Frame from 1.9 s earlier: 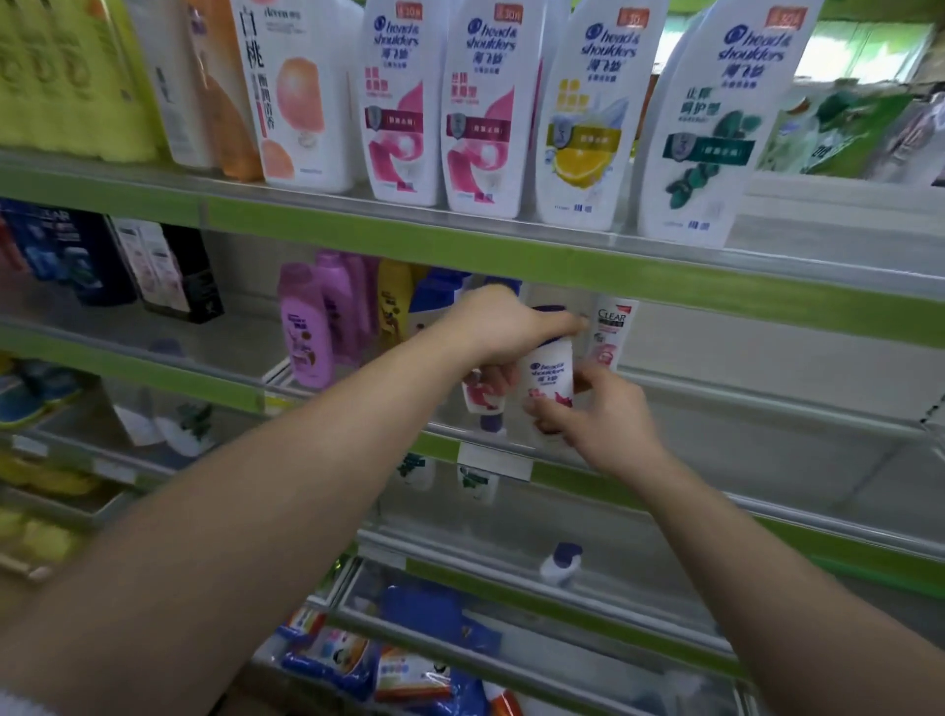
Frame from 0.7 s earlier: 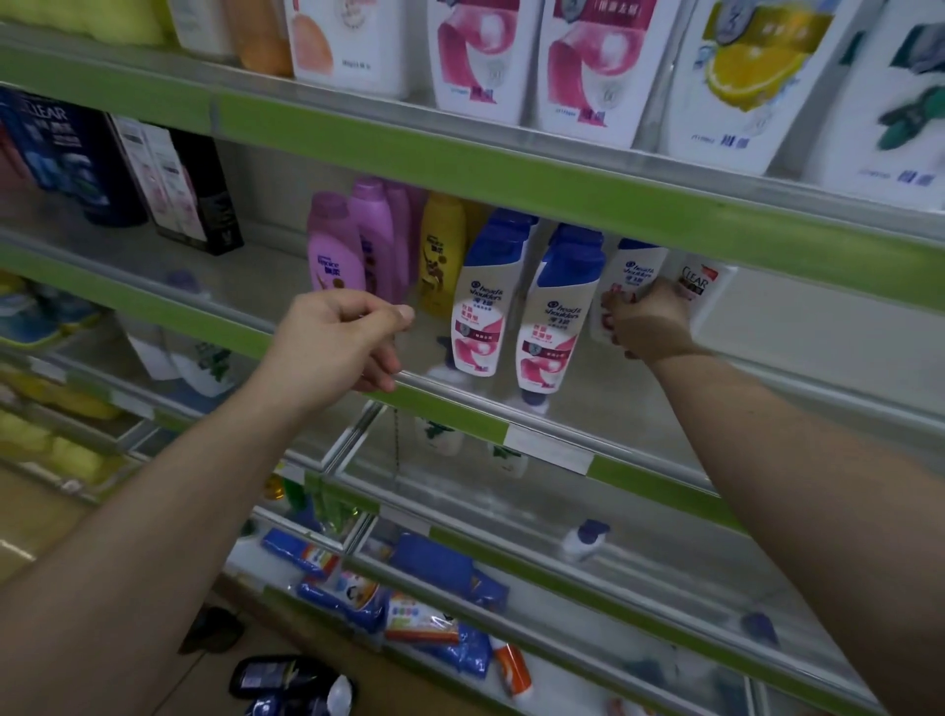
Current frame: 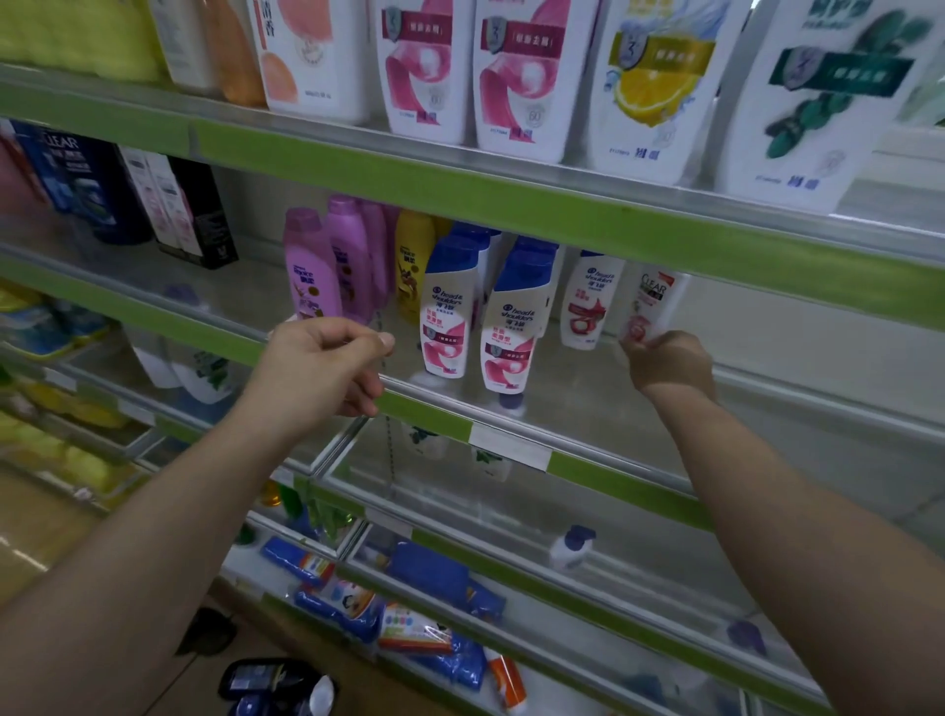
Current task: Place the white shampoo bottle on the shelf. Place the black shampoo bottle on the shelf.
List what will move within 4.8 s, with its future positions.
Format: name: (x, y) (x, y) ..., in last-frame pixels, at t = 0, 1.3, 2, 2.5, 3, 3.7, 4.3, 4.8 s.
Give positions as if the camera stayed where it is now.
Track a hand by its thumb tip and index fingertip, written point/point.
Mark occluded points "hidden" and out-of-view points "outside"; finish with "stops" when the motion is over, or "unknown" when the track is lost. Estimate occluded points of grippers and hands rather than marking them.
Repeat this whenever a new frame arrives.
white Clear shampoo bottle: (320, 695) (320, 695) (290, 710) outside outside (183, 640) (421, 535) (789, 432)
navy Clear bottle with blue emblem: hidden (253, 711) (253, 711) (261, 700) (255, 711) (198, 640) (359, 505) (602, 446)
left hand: (388, 336)/(393, 353) outside outside (257, 715)/(251, 678) outside/(246, 692) (210, 656)/(204, 629) (388, 510)/(376, 462) (618, 439)/(617, 403)
right hand: (628, 332)/(642, 355) (257, 701)/(264, 689) outside/(291, 696) outside/(291, 711) outside/(291, 714) (213, 648)/(238, 626) (431, 428)/(442, 448) (742, 333)/(732, 353)

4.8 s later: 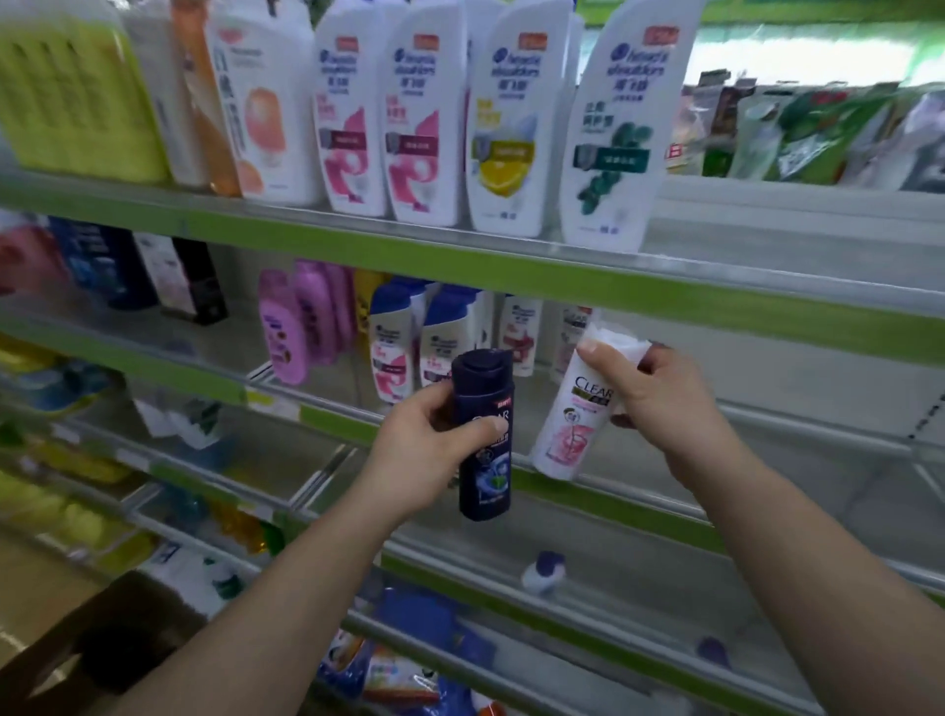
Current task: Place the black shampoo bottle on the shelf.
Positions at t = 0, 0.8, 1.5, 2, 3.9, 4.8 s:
white Clear shampoo bottle: (585, 403) (564, 358) (566, 347) stops
navy Clear bottle with blue emblem: (483, 434) (426, 391) (455, 387) (573, 400) hidden hidden
left hand: (498, 429)/(494, 400) (446, 385)/(443, 358) (470, 377)/(473, 361) (590, 390)/(590, 369) (116, 662)/(122, 656) outside
right hand: (581, 341)/(587, 359) (549, 302)/(551, 321) (577, 329)/(618, 334) (566, 432)/(576, 400) (465, 452)/(471, 442) outside

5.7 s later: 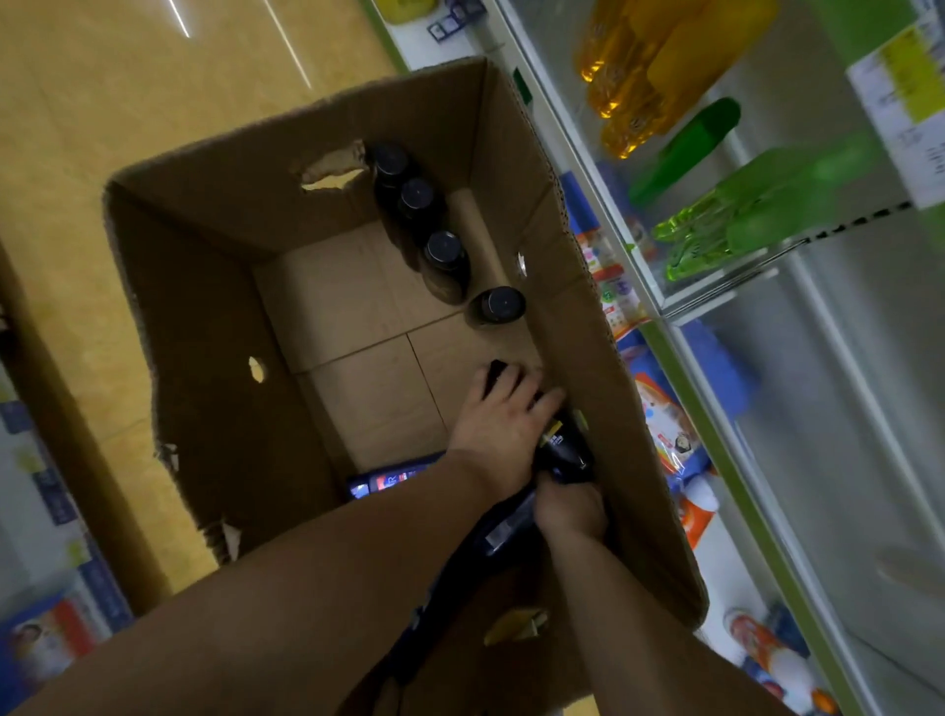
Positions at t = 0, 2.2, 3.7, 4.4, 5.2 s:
black sunflower shampoo bottle: (549, 431) (494, 400) stops

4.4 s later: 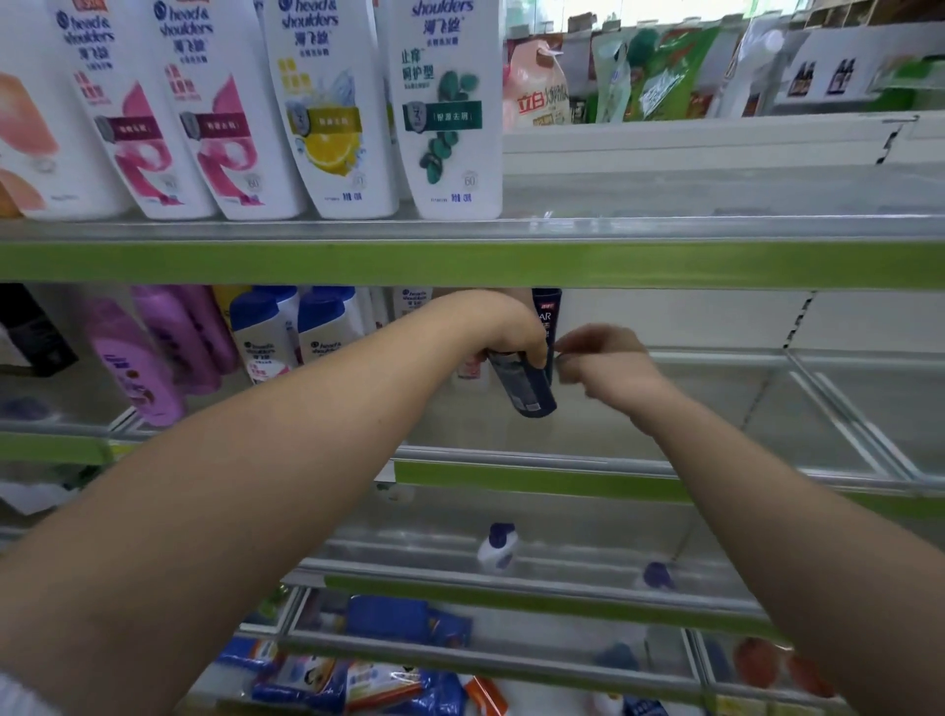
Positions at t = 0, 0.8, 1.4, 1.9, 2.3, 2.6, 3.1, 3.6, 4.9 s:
navy Clear bottle with green emblem: (523, 381) (543, 361) (536, 348) (533, 353) hidden hidden hidden hidden hidden
left hand: (545, 357)/(525, 350) (538, 350)/(513, 320) (524, 369)/(507, 347) (280, 480)/(262, 447) outside outside outside outside outside
right hand: (558, 370)/(552, 349) (502, 394)/(555, 373) (520, 387)/(554, 368) (490, 392)/(543, 383) (358, 520)/(394, 520) outside outside outside outside

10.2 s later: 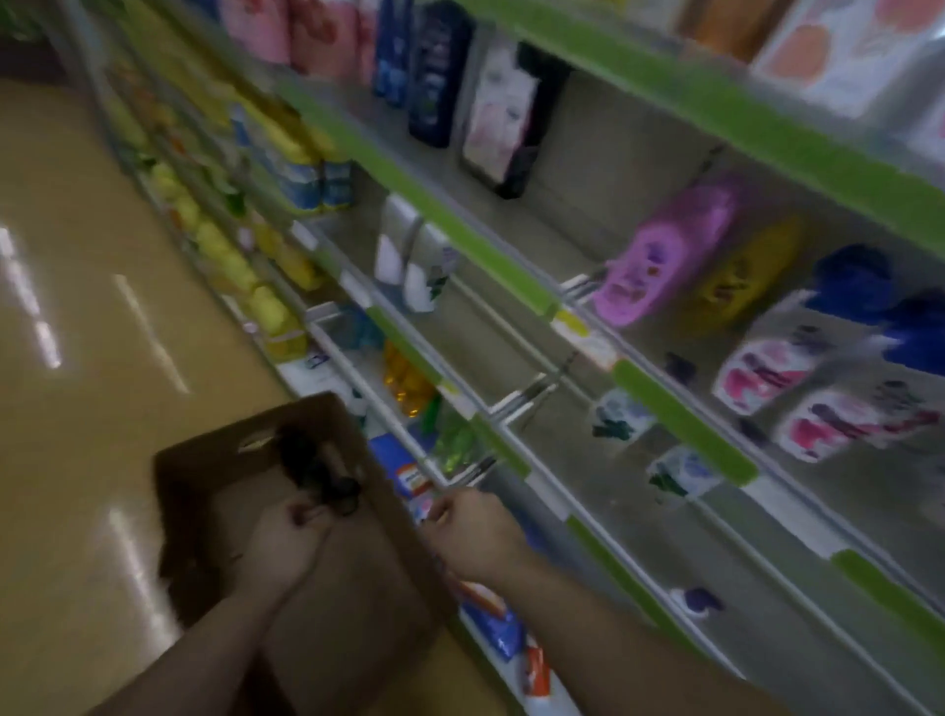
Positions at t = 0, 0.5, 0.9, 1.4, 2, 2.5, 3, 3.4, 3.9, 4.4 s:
black sunflower shampoo bottle: hidden (296, 466) (306, 463) (310, 469) (287, 463) (504, 493) outside outside outside outside
black sunflower shampoo bottle: (341, 495) (341, 495) (339, 488) (340, 492) (350, 508) (556, 582) outside outside outside outside
left hand: (327, 513)/(325, 514) (277, 522)/(264, 510) (311, 479)/(307, 444) (322, 480)/(312, 461) (307, 466)/(290, 449) (515, 478)/(506, 461) outside unknown
right hand: (423, 524)/(434, 523) (322, 510)/(341, 483) (339, 493)/(346, 458) (339, 498)/(340, 478) (346, 511)/(356, 503) (563, 587)/(563, 582) outside outside outside outside

